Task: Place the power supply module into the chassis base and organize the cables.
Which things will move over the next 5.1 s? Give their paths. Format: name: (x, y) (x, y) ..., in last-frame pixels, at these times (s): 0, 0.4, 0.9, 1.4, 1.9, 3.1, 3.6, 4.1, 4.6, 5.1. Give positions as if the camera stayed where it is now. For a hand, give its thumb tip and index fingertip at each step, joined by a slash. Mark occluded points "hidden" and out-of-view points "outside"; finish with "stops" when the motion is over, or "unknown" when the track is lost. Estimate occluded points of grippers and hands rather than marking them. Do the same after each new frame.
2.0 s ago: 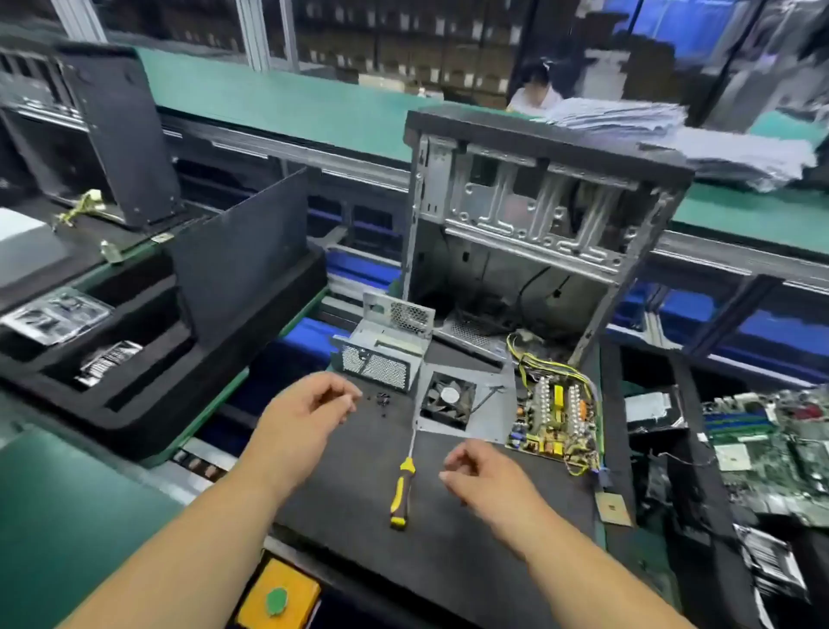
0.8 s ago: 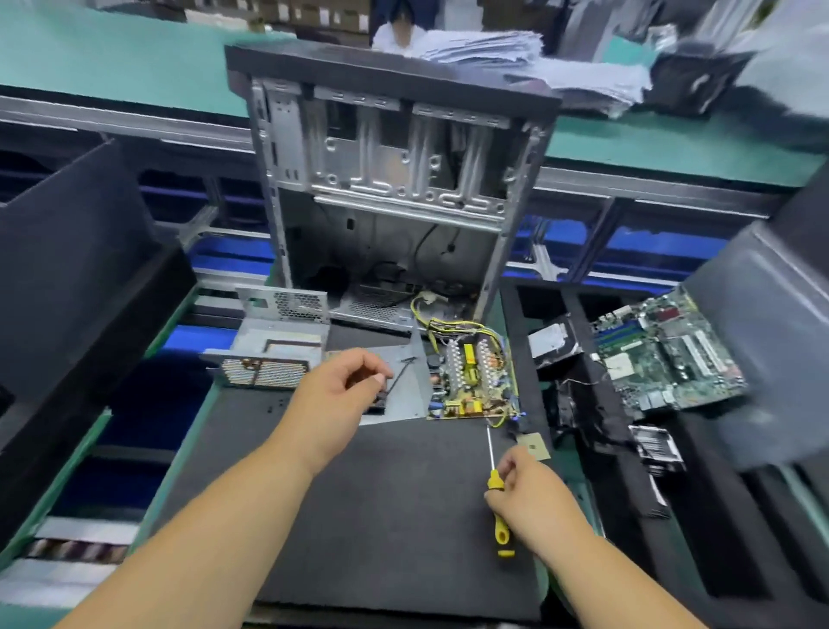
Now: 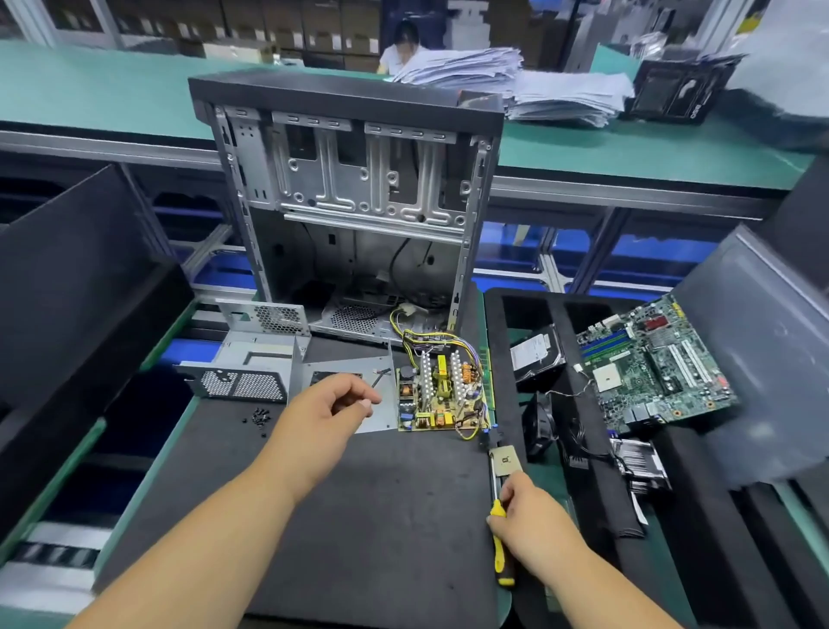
power supply circuit board with cables: (442, 388) (442, 388) (435, 385) (445, 386) (441, 349) (351, 326) (372, 333) (491, 361) (532, 395) (499, 411)
perforated metal chassis base: (253, 357) (253, 357) (253, 357) (253, 357) (253, 357) (238, 341) (210, 324) (319, 377) (400, 500) (403, 503)
left hand: (364, 405)/(379, 399) (318, 413)/(334, 406) (253, 398)/(267, 387) (240, 377)/(252, 365) (201, 364)/(211, 350) (201, 358)/(204, 353) (159, 358)/(161, 344) (242, 402)/(258, 393) (332, 499)/(344, 496) (336, 475)/(349, 478)
right hand: (492, 518)/(505, 504) (477, 421)/(490, 421) (414, 382)/(453, 368) (436, 372)/(469, 355) (434, 335)/(470, 306) (349, 317)/(380, 286) (374, 322)/(407, 294) (499, 340)/(544, 319) (542, 377)/(586, 359) (506, 392)/(547, 370)

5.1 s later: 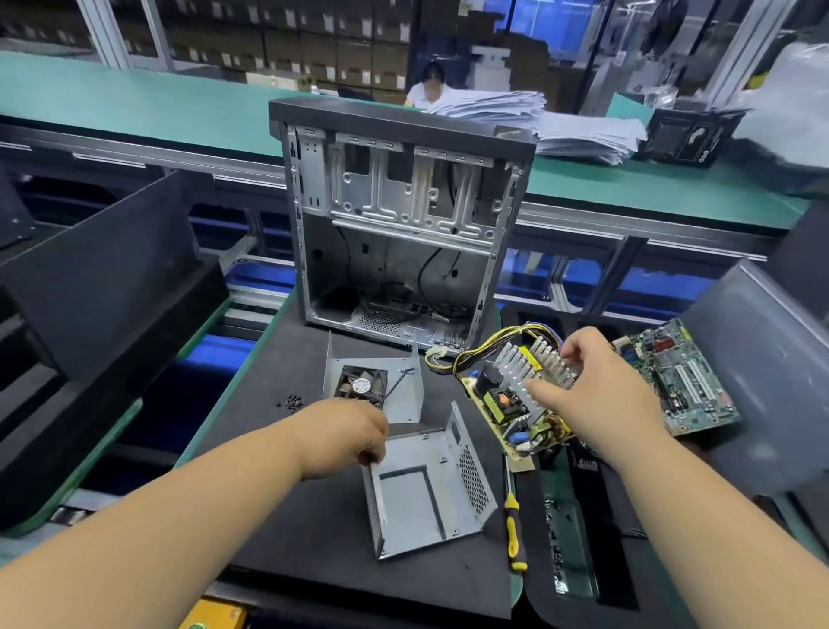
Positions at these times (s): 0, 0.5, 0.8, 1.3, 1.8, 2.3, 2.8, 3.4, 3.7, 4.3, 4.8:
power supply circuit board with cables: (521, 399) (507, 383) (480, 370) (439, 358) (424, 350) (436, 346) (460, 383) (451, 392) (428, 402) (414, 404) (402, 389)
metal cover with black fan: (373, 385) (373, 385) (373, 385) (365, 380) (350, 366) (343, 362) stops
left hand: (368, 452)/(379, 457) (338, 375)/(348, 331) (329, 361)/(315, 342) (320, 354)/(328, 341) (311, 335)/(316, 320) (382, 399)/(364, 409) (373, 420)/(364, 396) (360, 348)/(422, 394) (322, 326)/(360, 353) (330, 356)/(335, 354) (325, 349)/(331, 350)
right hand: (529, 381)/(567, 363) (513, 368)/(551, 351) (489, 356)/(526, 338) (451, 348)/(483, 329) (431, 339)/(462, 318) (450, 337)/(479, 307) (469, 374)/(499, 341) (461, 383)/(489, 343) (438, 395)/(464, 350) (422, 412)/(439, 363) (412, 400)/(427, 352)

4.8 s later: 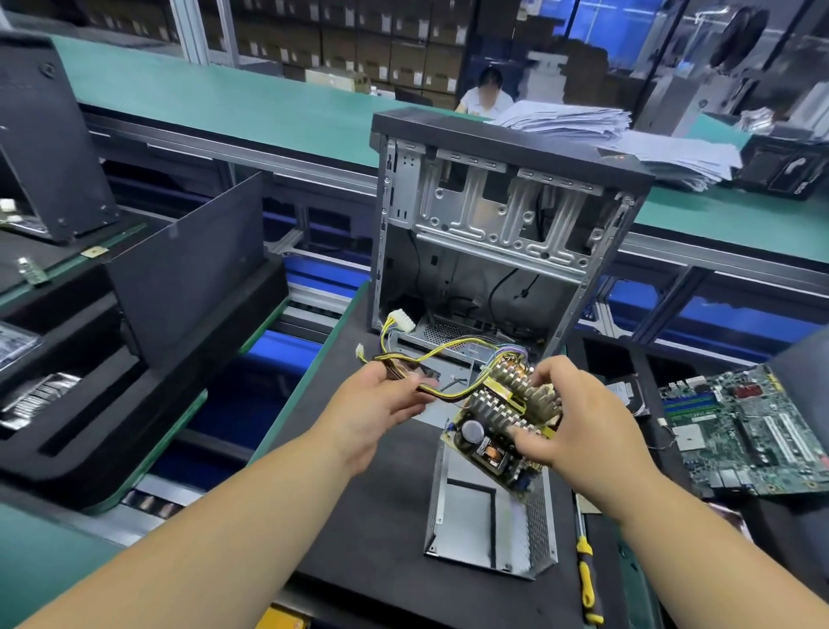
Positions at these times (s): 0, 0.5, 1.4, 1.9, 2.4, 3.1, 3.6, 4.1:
power supply circuit board with cables: (503, 427) (493, 414) (479, 431) (493, 464) (491, 493) (479, 503) (475, 507) (473, 506)
left hand: (419, 374)/(423, 375) (445, 402)/(450, 365) (398, 338)/(396, 334) (376, 324)/(383, 319) (386, 326)/(387, 306) (435, 330)/(419, 338) (431, 332)/(414, 330) (484, 424)/(489, 418)
right hand: (510, 439)/(534, 392) (495, 409)/(528, 373) (490, 430)/(510, 382) (513, 480)/(507, 418) (505, 502)/(505, 444) (487, 517)/(487, 462) (478, 515)/(478, 460) (484, 477)/(489, 442)

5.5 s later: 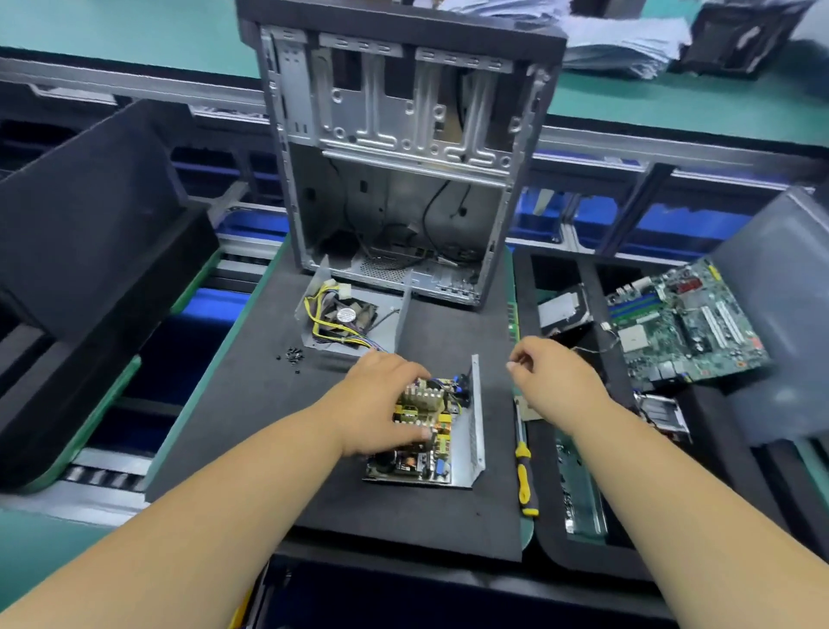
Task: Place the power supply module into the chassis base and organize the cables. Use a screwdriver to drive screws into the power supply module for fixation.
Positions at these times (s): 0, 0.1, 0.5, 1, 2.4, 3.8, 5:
yellow and black screwdriver: (523, 462) (523, 462) (527, 467) (533, 427) (295, 331) (555, 299) (511, 364)
small black screw: hidden hidden hidden hidden hidden (413, 323) (464, 384)
left hand: (430, 427)/(431, 371) (435, 407)/(435, 361) (431, 385)/(444, 358) (356, 368)/(369, 347) (291, 364)/(300, 364) (408, 324)/(414, 322) (449, 431)/(441, 369)
right hand: (508, 362)/(512, 366) (524, 398)/(531, 399) (510, 472)/(539, 459) (543, 426)/(543, 451) (366, 341)/(360, 340) (523, 299)/(528, 298) (530, 355)/(533, 357)

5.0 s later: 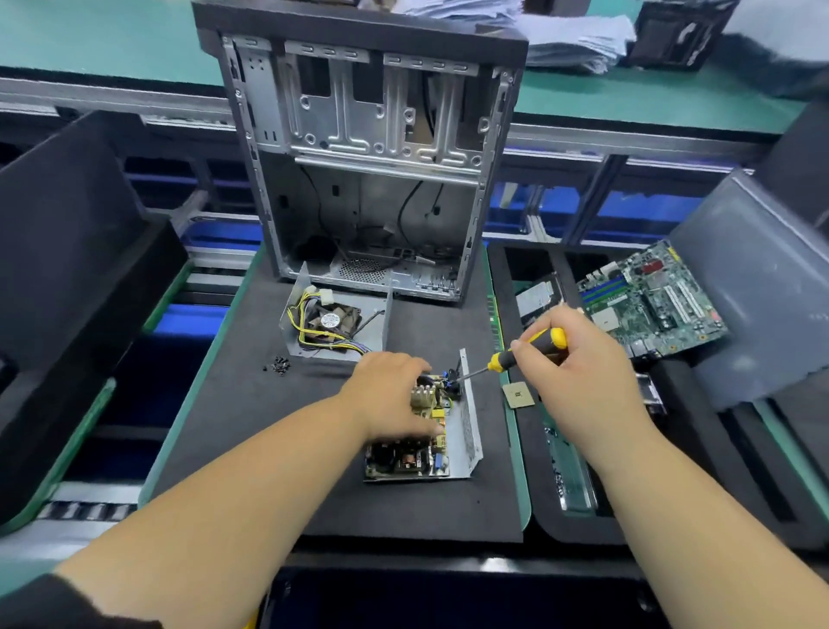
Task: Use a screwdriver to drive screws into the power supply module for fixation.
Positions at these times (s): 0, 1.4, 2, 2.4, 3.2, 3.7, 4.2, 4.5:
yellow and black screwdriver: (510, 357) (477, 435) (471, 440) (469, 442) (458, 450) (460, 453) (458, 452) (451, 460)
small black screw: (459, 379) (440, 477) (438, 478) (438, 479) hidden hidden hidden hidden
left hand: (444, 425)/(431, 366) (438, 438)/(432, 384) stops
right hand: (519, 346)/(522, 347) (475, 430)/(483, 429) (463, 432)/(473, 429) (459, 440)/(465, 431) (447, 418)/(462, 412) (451, 417)/(484, 420) (444, 413)/(459, 404) (454, 427)/(461, 411)

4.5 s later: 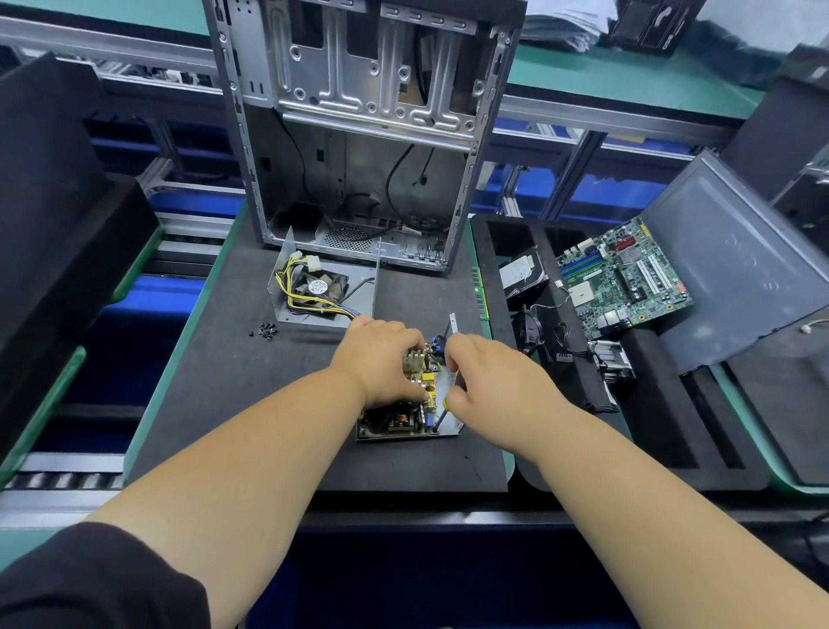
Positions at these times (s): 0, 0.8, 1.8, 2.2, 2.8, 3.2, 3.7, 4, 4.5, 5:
yellow and black screwdriver: (447, 411) (455, 406) (453, 407) (455, 405) (450, 407) (449, 413) (455, 403) (455, 398) (455, 399) (465, 378)
left hand: (429, 396)/(420, 350) (430, 396)/(421, 350) (429, 396)/(421, 350) (429, 396)/(421, 350) (429, 397)/(420, 351) (429, 396)/(420, 351) (428, 397)/(421, 351) (429, 396)/(421, 350) (430, 397)/(421, 351) (440, 388)/(429, 331)
right hand: (449, 381)/(456, 365) (447, 371)/(473, 376) (450, 375)/(457, 362) (445, 373)/(466, 373) (454, 383)/(450, 353) (444, 379)/(452, 363) (454, 381)/(456, 362) (444, 380)/(457, 368) (444, 374)/(471, 373) (443, 382)/(465, 371)

